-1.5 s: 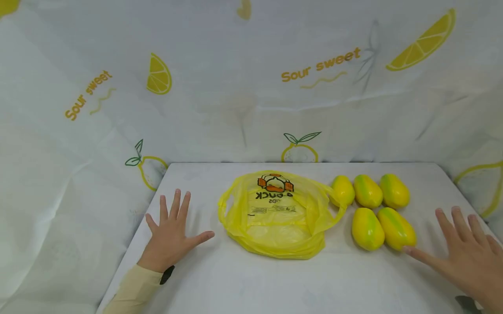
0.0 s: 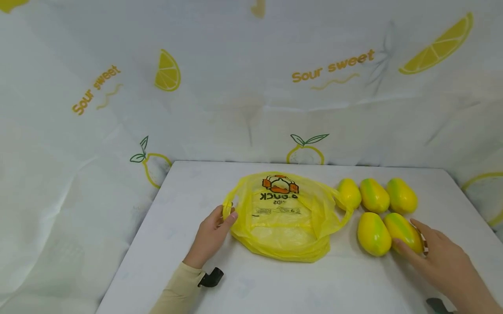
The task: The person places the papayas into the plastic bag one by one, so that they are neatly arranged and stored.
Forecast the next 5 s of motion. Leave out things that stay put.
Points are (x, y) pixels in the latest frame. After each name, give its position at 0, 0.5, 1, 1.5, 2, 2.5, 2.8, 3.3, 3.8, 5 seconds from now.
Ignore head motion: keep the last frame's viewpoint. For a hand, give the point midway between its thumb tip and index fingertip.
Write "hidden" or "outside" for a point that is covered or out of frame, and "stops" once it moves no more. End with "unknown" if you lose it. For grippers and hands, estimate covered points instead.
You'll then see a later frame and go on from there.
yellow-green papaya: (403, 234) (407, 231) (375, 209) (326, 196) (289, 194) (270, 195) (265, 196) (261, 195) (260, 195) (264, 197)
right hand: (413, 233) (416, 231) (384, 209) (331, 195) (295, 193) (277, 194) (272, 194) (269, 192) (266, 192) (350, 214)

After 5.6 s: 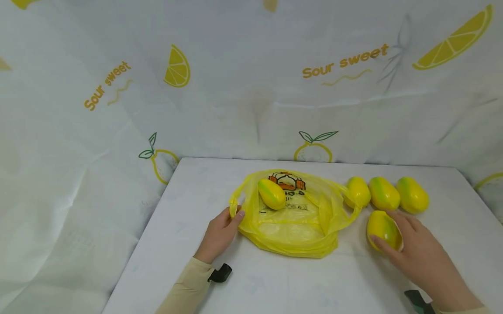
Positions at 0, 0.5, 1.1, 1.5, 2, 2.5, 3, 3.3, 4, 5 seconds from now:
yellow-green papaya: (384, 231) (383, 231) (381, 231) (382, 232) (384, 227) (380, 212) (347, 202) (319, 202) (274, 218) (266, 221)
right hand: (386, 225) (388, 226) (388, 228) (388, 229) (389, 223) (382, 210) (349, 201) (321, 201) (275, 219) (268, 222)

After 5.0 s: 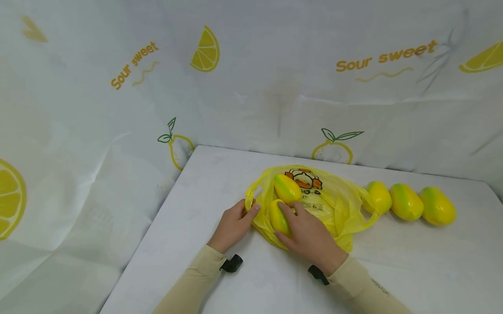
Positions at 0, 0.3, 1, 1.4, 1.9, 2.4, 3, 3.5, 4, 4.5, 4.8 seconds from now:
yellow-green papaya: (438, 206) (438, 206) (438, 206) (437, 203) (437, 204) (440, 203) (447, 201) (430, 186) (381, 181) (329, 185) (318, 188)
right hand: (283, 219) (292, 216) (449, 185) (461, 198) (458, 203) (462, 203) (470, 200) (446, 185) (389, 179) (338, 184) (326, 188)

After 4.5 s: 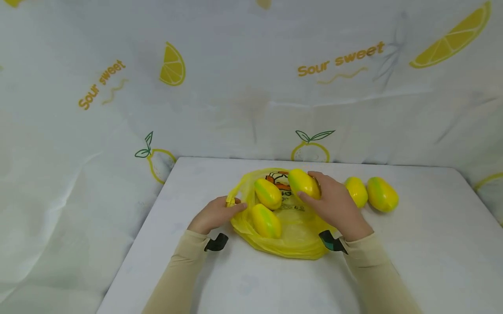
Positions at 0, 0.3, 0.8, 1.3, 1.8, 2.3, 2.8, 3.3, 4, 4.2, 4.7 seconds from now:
yellow-green papaya: (303, 186) (294, 189) (293, 189) stops
right hand: (312, 184) (302, 188) (300, 188) (299, 188) (297, 190) (300, 189) (375, 175) (400, 183) (398, 189) (399, 189) (400, 182)

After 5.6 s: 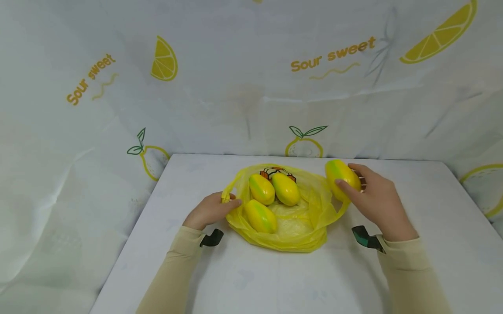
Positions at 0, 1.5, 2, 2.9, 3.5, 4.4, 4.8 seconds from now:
yellow-green papaya: (343, 180) (287, 207) (285, 212) (284, 215) (288, 217) stops
right hand: (349, 174) (294, 206) (291, 211) (290, 214) (302, 201) (361, 175) (359, 178)

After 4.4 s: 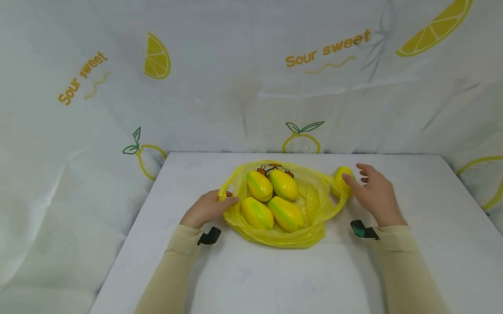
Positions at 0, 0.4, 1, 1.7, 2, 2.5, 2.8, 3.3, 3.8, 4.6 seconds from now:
yellow-green papaya: (343, 181) (344, 181) (344, 181) (354, 177) (355, 174) (339, 171) (323, 178) (311, 186) (308, 190) (307, 194)
right hand: (358, 170) (356, 174) (354, 175) (365, 170) (366, 166) (349, 165) (330, 173) (316, 182) (314, 186) (313, 192)

